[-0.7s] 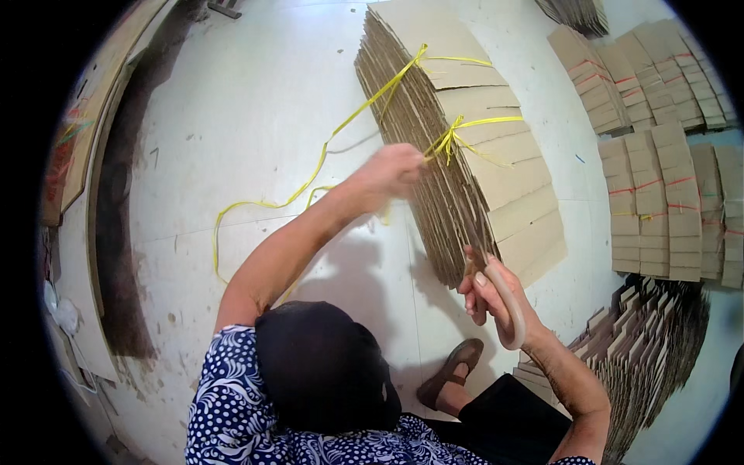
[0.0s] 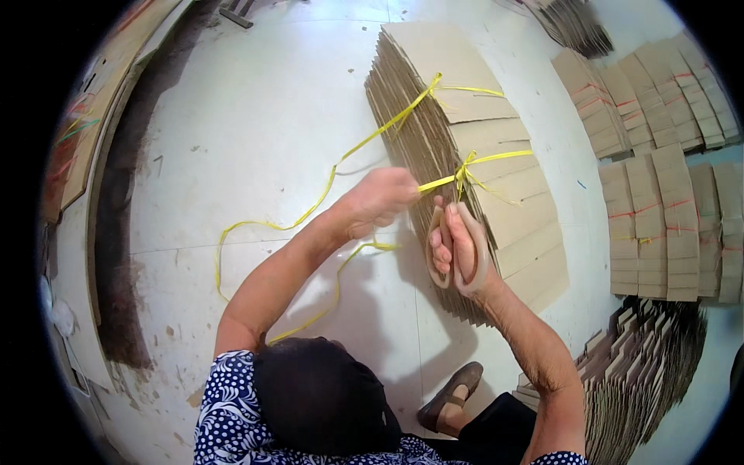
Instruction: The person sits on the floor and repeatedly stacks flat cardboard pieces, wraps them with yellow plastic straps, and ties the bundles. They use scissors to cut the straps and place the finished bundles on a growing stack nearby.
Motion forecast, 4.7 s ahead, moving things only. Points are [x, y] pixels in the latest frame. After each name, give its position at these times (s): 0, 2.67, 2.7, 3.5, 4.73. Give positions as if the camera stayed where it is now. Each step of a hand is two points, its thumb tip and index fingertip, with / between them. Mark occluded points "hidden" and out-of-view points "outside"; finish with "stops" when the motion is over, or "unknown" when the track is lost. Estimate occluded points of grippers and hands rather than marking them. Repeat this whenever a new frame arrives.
scissors with brown loop handles: [455, 236] [461, 306] [461, 306] hidden hidden
cardboard bundle tied with yellow straps: [465, 174] [471, 177] [474, 182] [369, 247] hidden
loose yellow plastic strapping: [296, 227] [332, 254] [332, 254] [301, 394] hidden
left hand: [418, 191]/[413, 195] [334, 137]/[347, 151] [334, 139]/[348, 153] [275, 270]/[292, 263] unknown
right hand: [450, 215]/[436, 208] [488, 124]/[505, 131] [488, 129]/[506, 135] [412, 153]/[416, 160] [720, 392]/[694, 398]

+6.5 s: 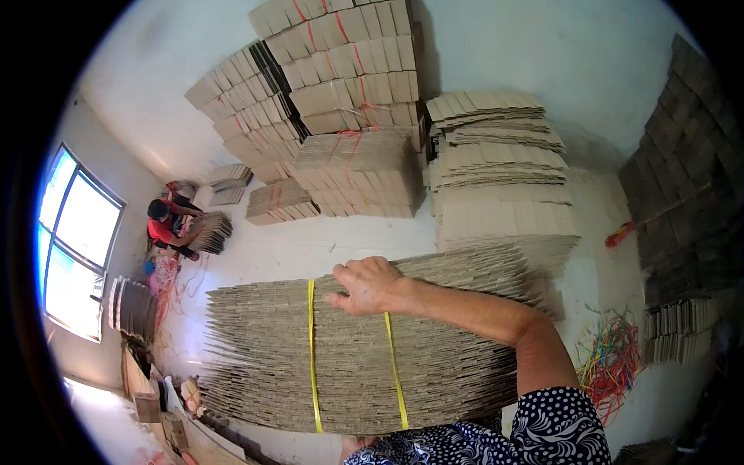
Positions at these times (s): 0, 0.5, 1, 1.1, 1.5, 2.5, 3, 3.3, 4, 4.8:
cardboard bundle tied with yellow straps: [360, 349] [359, 347] [363, 341] [363, 340] [362, 337] [366, 333] [319, 291] [307, 298] [284, 250] [295, 234]
loose yellow plastic strapping: hidden hidden hidden hidden hidden hidden [310, 372] [287, 372] [284, 321] [308, 376]
left hand: [351, 401]/[367, 393] [347, 398]/[363, 390] [345, 394]/[363, 385] [346, 393]/[363, 384] [355, 396]/[364, 384] [349, 389]/[366, 387] [319, 363]/[328, 360] [288, 359]/[301, 353] [286, 312]/[299, 308] [308, 288]/[319, 287]
right hand: [333, 298]/[352, 278] [335, 296]/[351, 273] [336, 293]/[355, 272] [335, 293]/[354, 272] [338, 291]/[358, 273] [348, 286]/[368, 271] [310, 242]/[325, 237] [311, 248]/[326, 246] [288, 190]/[307, 179] [298, 200]/[295, 173]

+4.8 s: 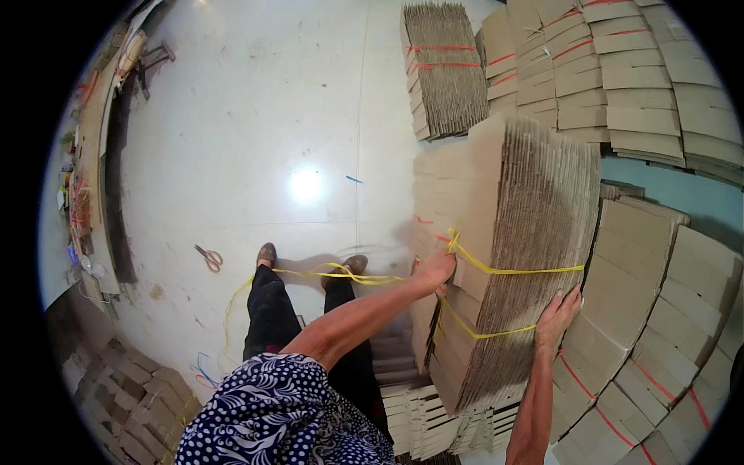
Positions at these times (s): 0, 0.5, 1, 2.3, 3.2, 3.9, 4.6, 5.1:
cardboard bundle tied with yellow straps: [517, 256] [529, 273] [524, 251] hidden hidden hidden [420, 256] [420, 256]
loose yellow plastic strapping: [331, 274] [331, 272] [297, 276] [195, 445] [156, 436] [90, 378] [99, 337] [122, 348]
left hand: [452, 262]/[450, 263] [458, 265]/[457, 268] [429, 277]/[425, 280] [182, 438]/[186, 436] [147, 434]/[144, 421] [96, 390]/[92, 378] [104, 347]/[107, 349] [128, 359]/[131, 362]
right hand: [560, 294]/[580, 285] [546, 300]/[569, 288] [549, 294]/[568, 280] [176, 440]/[177, 436] [158, 438]/[156, 435] [94, 383]/[96, 384] [93, 338]/[96, 341] [117, 351]/[117, 352]

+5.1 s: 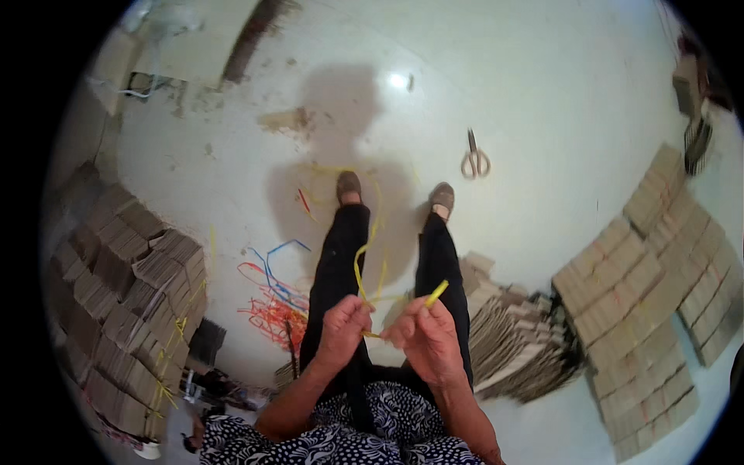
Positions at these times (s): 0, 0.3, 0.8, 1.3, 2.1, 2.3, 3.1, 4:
loose yellow plastic strapping: [370, 273] [403, 243] [428, 227] [444, 300] [379, 240] [371, 181] [415, 170] [394, 183]
left hand: [368, 306]/[372, 312] [420, 269]/[419, 272] [448, 261]/[448, 261] [376, 281]/[373, 280] [108, 298]/[109, 296] [145, 225]/[142, 225] [228, 149]/[218, 151] [345, 190]/[345, 184]
right hand: [426, 308]/[411, 309] [442, 275]/[440, 263] [461, 256]/[453, 254] [545, 304]/[536, 304] [480, 208]/[478, 206] [462, 168]/[460, 165] [549, 188]/[547, 186] [585, 231]/[586, 230]

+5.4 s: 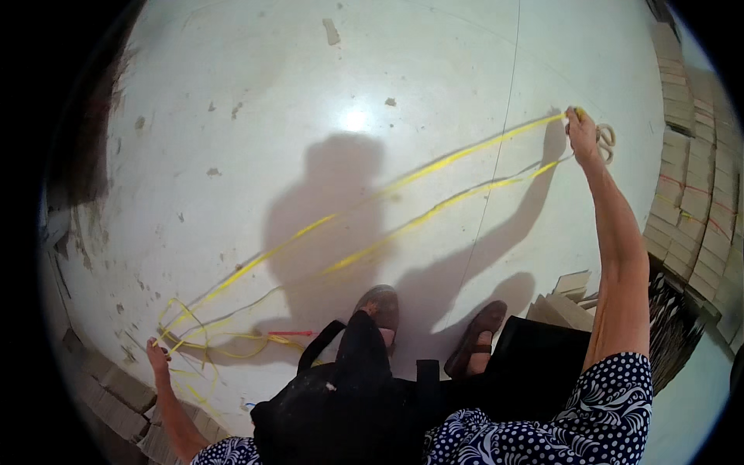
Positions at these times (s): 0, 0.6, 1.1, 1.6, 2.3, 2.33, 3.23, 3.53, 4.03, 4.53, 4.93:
loose yellow plastic strapping: [360, 227] [460, 113] stops
stack of flat slotted cardboard pieces: [564, 305] [564, 305] [564, 305] [517, 288] [500, 299] [510, 299] [510, 273] stops
batch of flat slotted cardboard sheets: hidden hidden hidden [607, 307] [607, 307] [607, 307] [607, 307] [607, 307] [606, 303] [622, 314] [622, 321]
left hand: [151, 333]/[158, 338] [166, 299]/[147, 287] [256, 193]/[247, 175] [259, 164]/[254, 137] [472, 310]/[471, 303] [471, 315]/[470, 309] [595, 322]/[597, 318] [588, 309]/[585, 305] [592, 313]/[593, 311] [609, 324]/[605, 316] [613, 324]/[614, 314]
right hand: [569, 107]/[565, 116] [572, 110]/[573, 115] [646, 152]/[647, 143] [469, 347]/[501, 341] [489, 332]/[507, 321] [496, 338]/[513, 328] [572, 375]/[592, 376] [602, 375]/[619, 374] [599, 353]/[617, 350] [609, 356]/[626, 358] [615, 359]/[631, 360]

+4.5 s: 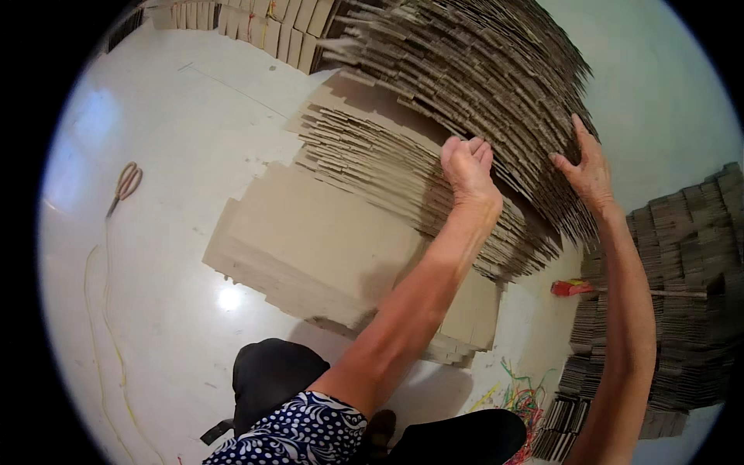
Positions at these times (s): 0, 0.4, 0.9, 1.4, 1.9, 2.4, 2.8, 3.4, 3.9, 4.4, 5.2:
stack of flat slotted cardboard pieces: [349, 262] [349, 262] [349, 262] [349, 262] [349, 262] [338, 296] [336, 292] [317, 343] [320, 320] [329, 322] [329, 326]
batch of flat slotted cardboard sheets: [488, 93] [502, 97] [475, 135] [413, 238] [386, 236] [367, 233] [364, 213] [338, 272] [357, 261] [362, 268] [364, 279]
left hand: [467, 142]/[457, 139] [470, 132]/[459, 118] [436, 137]/[468, 122] [344, 271]/[371, 245] [326, 324]/[333, 322] [313, 314]/[313, 316] [312, 312]/[317, 302] [289, 383]/[299, 366] [321, 412]/[327, 398] [358, 380]/[361, 374] [173, 359]/[156, 333]
right hand: [552, 155]/[573, 115] [561, 146]/[584, 104] [528, 180]/[555, 135] [446, 338]/[469, 289] [430, 305]/[443, 265] [433, 296]/[438, 252] [448, 221]/[452, 191] [387, 295]/[388, 263] [389, 243]/[397, 234] [396, 291]/[405, 261] [378, 410]/[378, 393]

